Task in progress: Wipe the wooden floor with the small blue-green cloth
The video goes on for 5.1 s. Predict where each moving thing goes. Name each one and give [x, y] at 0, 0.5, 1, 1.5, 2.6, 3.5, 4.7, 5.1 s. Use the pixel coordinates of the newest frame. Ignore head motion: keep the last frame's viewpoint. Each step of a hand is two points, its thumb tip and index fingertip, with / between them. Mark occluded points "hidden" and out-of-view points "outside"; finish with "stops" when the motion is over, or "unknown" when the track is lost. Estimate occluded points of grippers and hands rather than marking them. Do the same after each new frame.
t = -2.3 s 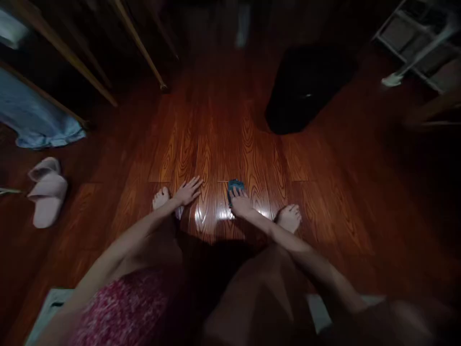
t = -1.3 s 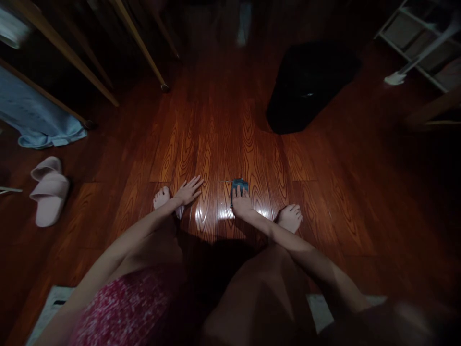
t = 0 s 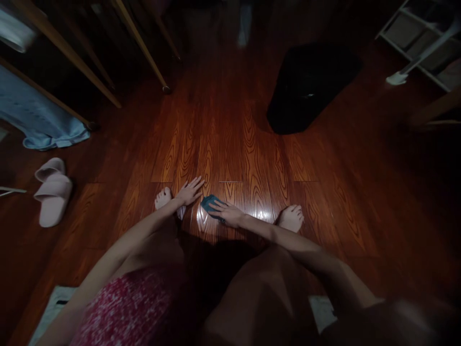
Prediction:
small blue-green cloth: [210, 205] [208, 215] [206, 220] [210, 208] [238, 180] [271, 172] [194, 175] [191, 172]
left hand: [202, 193]/[205, 180] [201, 193]/[204, 181] [202, 193]/[205, 181] [201, 193]/[204, 181] [201, 193]/[204, 181] [203, 193]/[204, 180] [206, 196]/[200, 179] [198, 187]/[195, 175]
right hand: [222, 222]/[207, 212] [222, 229]/[206, 225] [222, 232]/[206, 230] [225, 224]/[208, 217] [233, 194]/[232, 180] [255, 177]/[266, 168] [231, 195]/[228, 182] [231, 194]/[228, 182]

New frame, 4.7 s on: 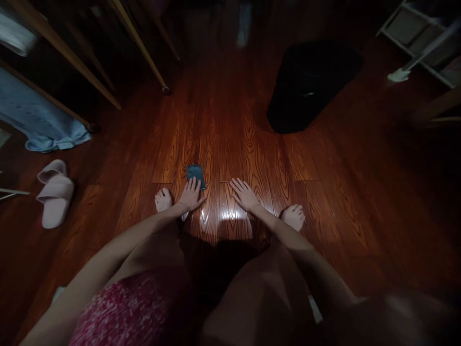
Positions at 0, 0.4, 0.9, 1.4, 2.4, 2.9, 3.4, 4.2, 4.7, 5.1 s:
small blue-green cloth: [194, 176] [192, 172] [191, 173] [194, 173] [193, 177] [194, 175] [196, 173] [191, 173] [200, 179] [206, 184]
left hand: [206, 196]/[200, 180] [199, 188]/[196, 176] [202, 189]/[199, 178] [203, 188]/[200, 178] [203, 191]/[199, 177] [195, 191]/[200, 174] [199, 185]/[201, 172] [192, 181]/[197, 169] [198, 189]/[207, 180] [202, 196]/[211, 188]
right hand: [231, 195]/[229, 183] [232, 194]/[228, 182] [235, 194]/[230, 183] [235, 195]/[226, 182] [221, 202]/[213, 192] [225, 202]/[215, 193] stops

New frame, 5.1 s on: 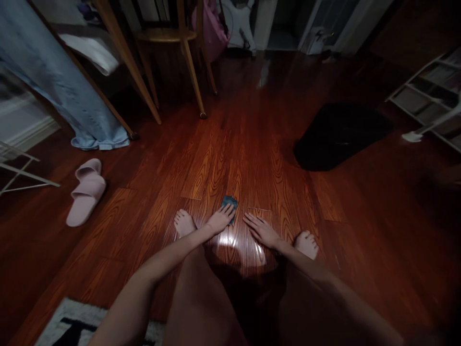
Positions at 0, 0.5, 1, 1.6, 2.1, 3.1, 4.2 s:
small blue-green cloth: [230, 207] [228, 206] [211, 199] [214, 197] [208, 196] [229, 208] [232, 212]
left hand: [225, 219]/[234, 211] [222, 218]/[233, 211] [210, 213]/[219, 199] [212, 212]/[221, 199] [210, 209]/[214, 196] [221, 220]/[233, 211] [222, 226]/[235, 218]

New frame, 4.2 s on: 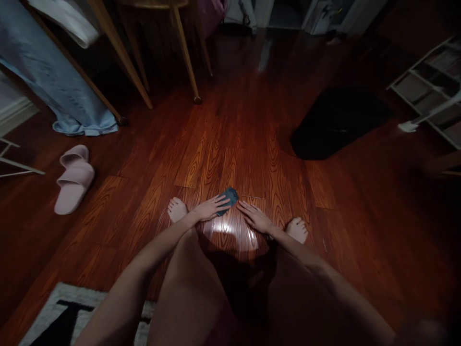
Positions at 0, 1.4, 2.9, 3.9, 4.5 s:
small blue-green cloth: [227, 200] [225, 199] [207, 188] [161, 181] [225, 195]
left hand: [217, 213]/[230, 206] [216, 211]/[229, 204] [208, 202]/[213, 189] [175, 187]/[168, 179] [224, 215]/[228, 201]

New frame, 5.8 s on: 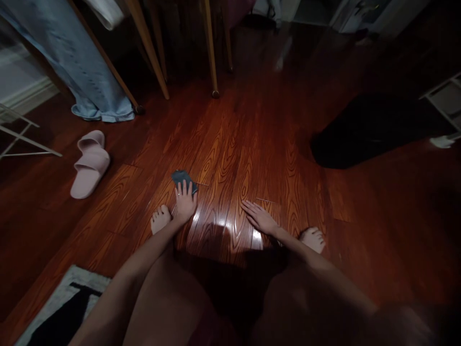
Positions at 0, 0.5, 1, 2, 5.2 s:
small blue-green cloth: [184, 182] [207, 182] [229, 202] [237, 211] [275, 194]
left hand: [195, 193]/[190, 182] [211, 197]/[213, 186] [226, 222]/[232, 210] [233, 235]/[242, 222] unknown
right hand: [248, 217]/[240, 205] [248, 217]/[240, 204] [248, 216]/[240, 204] [253, 216]/[245, 205] [272, 158]/[275, 151]

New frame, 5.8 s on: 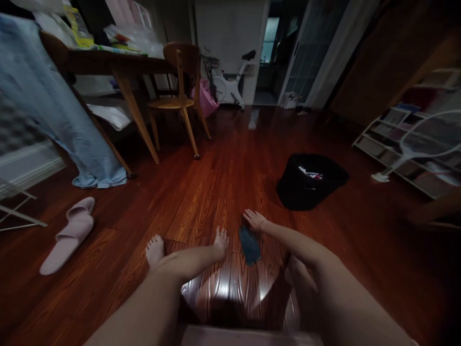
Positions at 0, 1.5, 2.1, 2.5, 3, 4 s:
small blue-green cloth: [249, 244] [246, 223] [232, 227] [230, 225] [230, 224] [220, 217]
right hand: [246, 227]/[241, 217] [243, 236]/[242, 220] [234, 239]/[225, 225] [228, 240]/[223, 223] [229, 236]/[226, 220] [222, 230]/[214, 218]

